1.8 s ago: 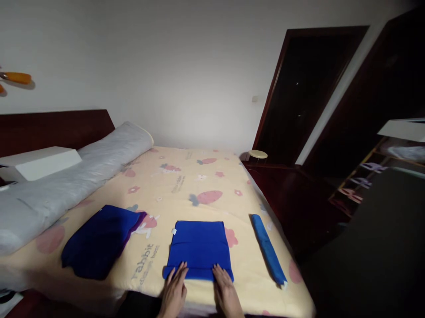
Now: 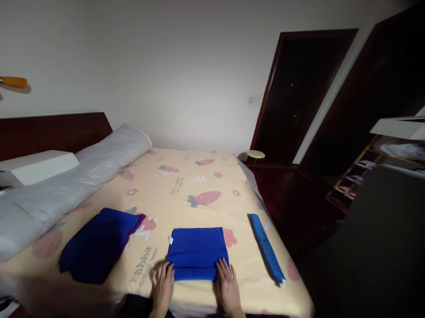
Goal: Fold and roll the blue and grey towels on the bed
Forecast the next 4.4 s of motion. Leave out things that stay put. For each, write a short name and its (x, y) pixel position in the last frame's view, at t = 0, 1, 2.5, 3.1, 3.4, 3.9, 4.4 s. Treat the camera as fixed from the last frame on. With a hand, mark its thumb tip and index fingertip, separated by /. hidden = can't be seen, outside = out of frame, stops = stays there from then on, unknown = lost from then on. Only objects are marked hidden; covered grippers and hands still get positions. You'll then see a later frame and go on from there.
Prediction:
left hand: (169, 272)/(174, 264) (174, 263)/(175, 255) (187, 259)/(192, 250) (174, 244)/(178, 239) (173, 237)/(177, 235) (173, 237)/(178, 233) (176, 238)/(177, 226)
right hand: (220, 277)/(214, 263) (216, 260)/(217, 251) (199, 259)/(197, 251) (216, 247)/(216, 240) (219, 237)/(219, 234) (217, 234)/(217, 229) (217, 236)/(220, 227)

